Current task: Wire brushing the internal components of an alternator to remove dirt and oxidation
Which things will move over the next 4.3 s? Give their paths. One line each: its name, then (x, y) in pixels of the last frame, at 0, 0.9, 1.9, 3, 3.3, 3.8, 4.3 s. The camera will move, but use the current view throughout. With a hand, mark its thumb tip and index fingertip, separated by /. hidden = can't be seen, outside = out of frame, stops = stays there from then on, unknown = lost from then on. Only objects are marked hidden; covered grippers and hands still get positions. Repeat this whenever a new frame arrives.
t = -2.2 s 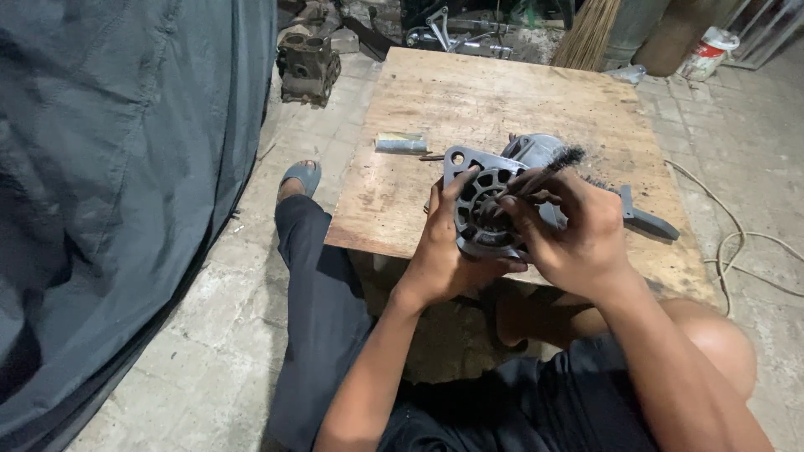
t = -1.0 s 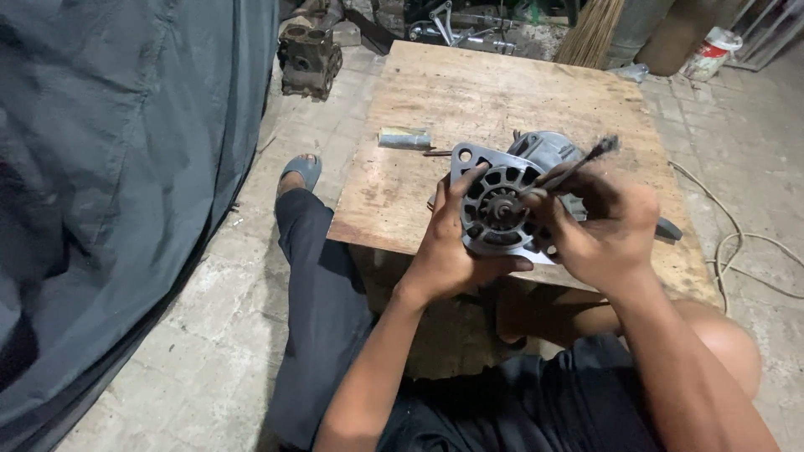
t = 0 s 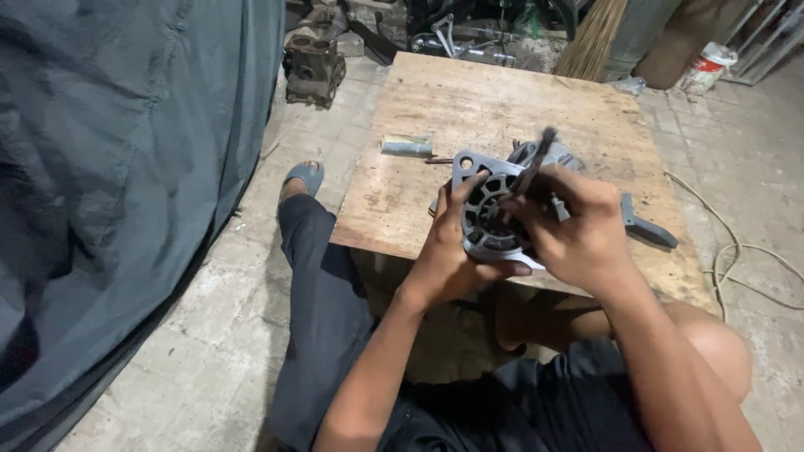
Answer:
thin pencil-style wire brush: (530, 173) (575, 166) (602, 230) (597, 229) (593, 208) (603, 204) (572, 202)
right hand: (510, 197)/(522, 203) (552, 187)/(555, 174) (572, 249)/(552, 240) (559, 246)/(540, 240) (577, 221)/(556, 200) (595, 223)/(586, 203) (550, 211)/(548, 201)

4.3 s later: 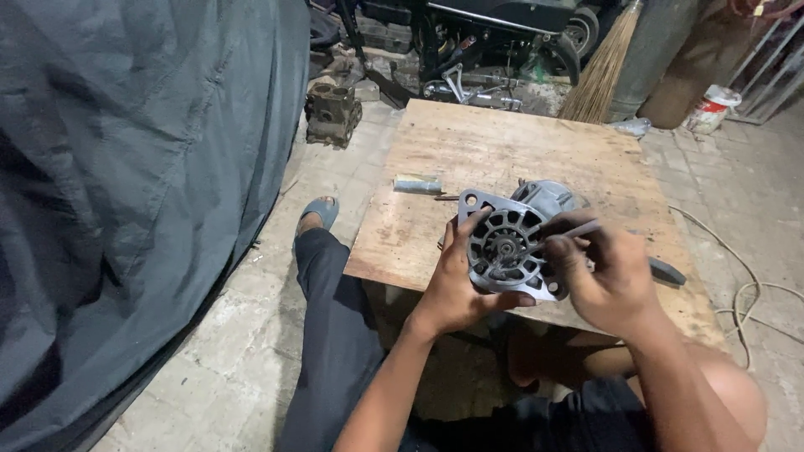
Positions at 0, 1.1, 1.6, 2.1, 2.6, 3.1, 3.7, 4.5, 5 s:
thin pencil-style wire brush: (559, 239) (575, 236) (586, 234) (582, 236) (595, 211) (582, 268) (580, 284) stops
folded strip of sandpaper: hidden hidden hidden hidden hidden (636, 239) (634, 247) (579, 229) (532, 225)
right hand: (552, 244)/(550, 235) (555, 240)/(551, 224) (547, 244)/(545, 231) (562, 251)/(557, 222) (595, 228)/(587, 205) (577, 276)/(580, 255) (634, 278)/(644, 236) (606, 212)/(629, 205) (536, 225)/(548, 208)

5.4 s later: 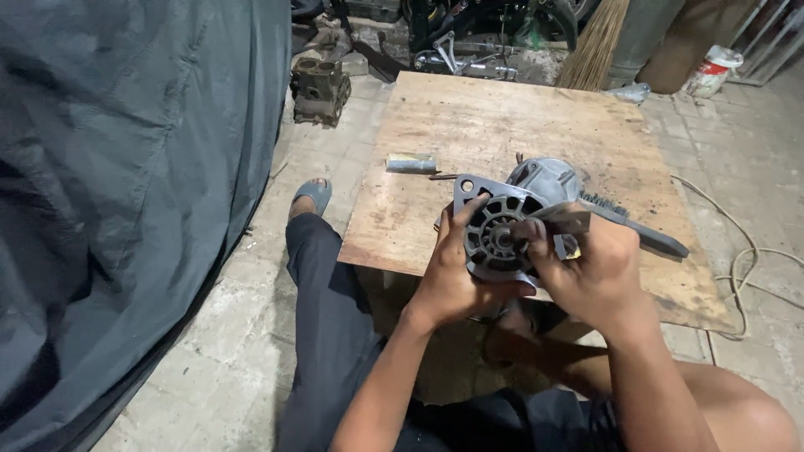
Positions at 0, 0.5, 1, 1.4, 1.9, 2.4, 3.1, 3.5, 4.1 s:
folded strip of sandpaper: (553, 226) (507, 270) (554, 246) (509, 250) (514, 249) (520, 248) (583, 254) (529, 248) (499, 270)
left hand: (531, 292)/(486, 192) (505, 261)/(491, 193) (525, 291)/(487, 193) (506, 255)/(488, 193) (496, 255)/(482, 195) (521, 288)/(486, 192) (524, 292)/(484, 195) (519, 285)/(485, 191) (500, 265)/(484, 193)
right hand: (528, 220)/(541, 239) (489, 259)/(496, 278) (533, 235)/(546, 235) (503, 246)/(507, 251) (483, 237)/(493, 234) (505, 242)/(506, 240) (551, 248)/(584, 232) (513, 236)/(513, 231) (492, 252)/(484, 246)

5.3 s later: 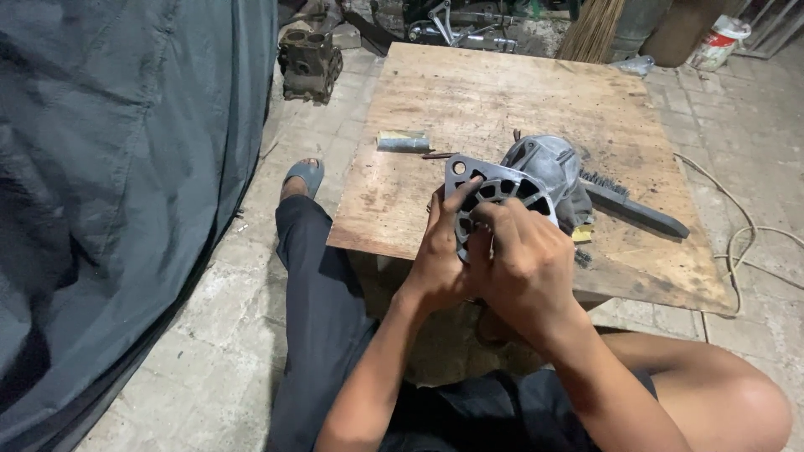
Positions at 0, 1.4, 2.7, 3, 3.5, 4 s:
folded strip of sandpaper: hidden (570, 256) (544, 260) (563, 254) (566, 264) (566, 256)
left hand: (486, 226)/(482, 179) (519, 278)/(477, 178) (506, 268)/(477, 179) (502, 264)/(477, 177) (501, 264)/(478, 176) (513, 270)/(479, 177)
right hand: (488, 218)/(475, 217) (533, 244)/(515, 241) (514, 244)/(496, 253) (530, 236)/(510, 251) (529, 236)/(515, 246) (529, 242)/(520, 257)

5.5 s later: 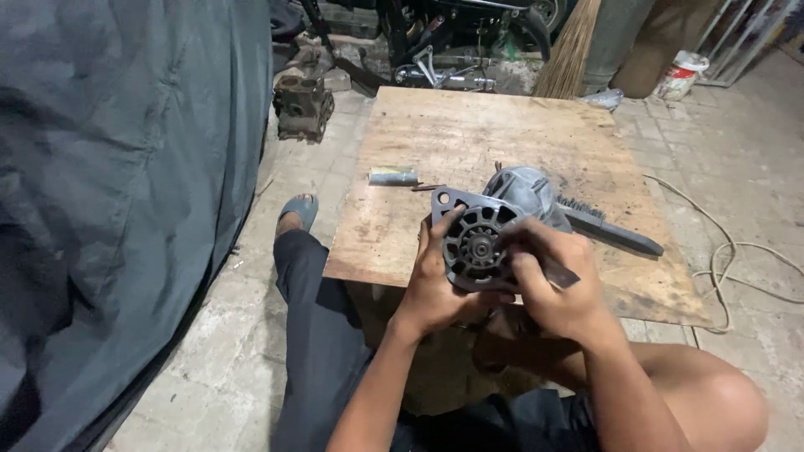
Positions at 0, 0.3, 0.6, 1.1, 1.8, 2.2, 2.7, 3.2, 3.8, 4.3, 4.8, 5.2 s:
folded strip of sandpaper: (548, 264) (581, 230) (590, 230) (558, 224) (567, 233) (553, 241) (536, 257) (536, 258) (536, 255) (534, 261) (532, 269) (530, 269)
left hand: (508, 296)/(463, 205) (507, 298)/(462, 207) (511, 295)/(460, 203) (511, 287)/(478, 209) (502, 270)/(473, 207) (491, 256)/(470, 215) (501, 285)/(475, 212) stops
right hand: (517, 253)/(497, 251) (550, 230)/(542, 209) (560, 231)/(552, 213) (566, 233)/(547, 204) (573, 229)/(555, 213) (552, 251)/(542, 215) (521, 261)/(515, 248) (519, 262)/(512, 250) (524, 256)/(516, 241) (514, 263)/(510, 250) (514, 269)/(507, 252) (516, 268)/(510, 258)

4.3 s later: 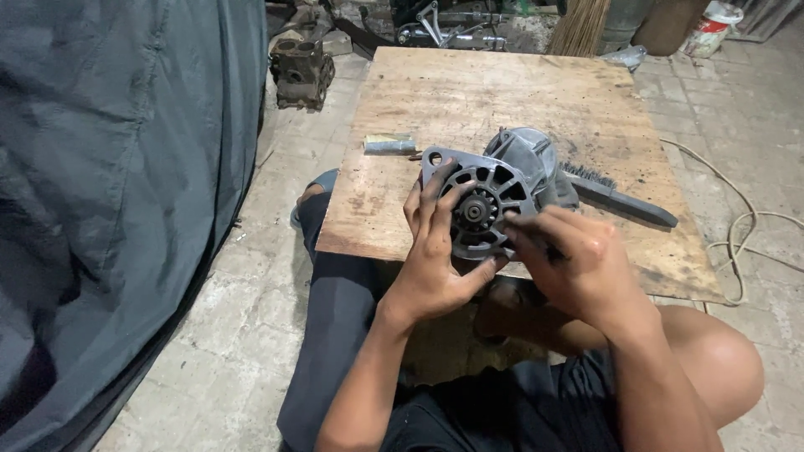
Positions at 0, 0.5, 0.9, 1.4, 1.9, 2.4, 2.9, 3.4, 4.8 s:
folded strip of sandpaper: (538, 236) (535, 245) (533, 245) (535, 242) (537, 242) (538, 238) (529, 248) (529, 248) (521, 248)
left hand: (502, 262)/(473, 183) (502, 262)/(476, 182) (504, 258)/(472, 182) (498, 261)/(476, 180) (503, 259)/(476, 181) (496, 253)/(473, 180) (487, 258)/(475, 179) stops
right hand: (516, 239)/(511, 225) (515, 245)/(508, 227) (517, 244)/(512, 233) (516, 238)/(513, 227) (514, 234)/(513, 226) (517, 231)/(516, 218) (508, 234)/(505, 240) (510, 234)/(506, 238) (501, 238)/(497, 241)

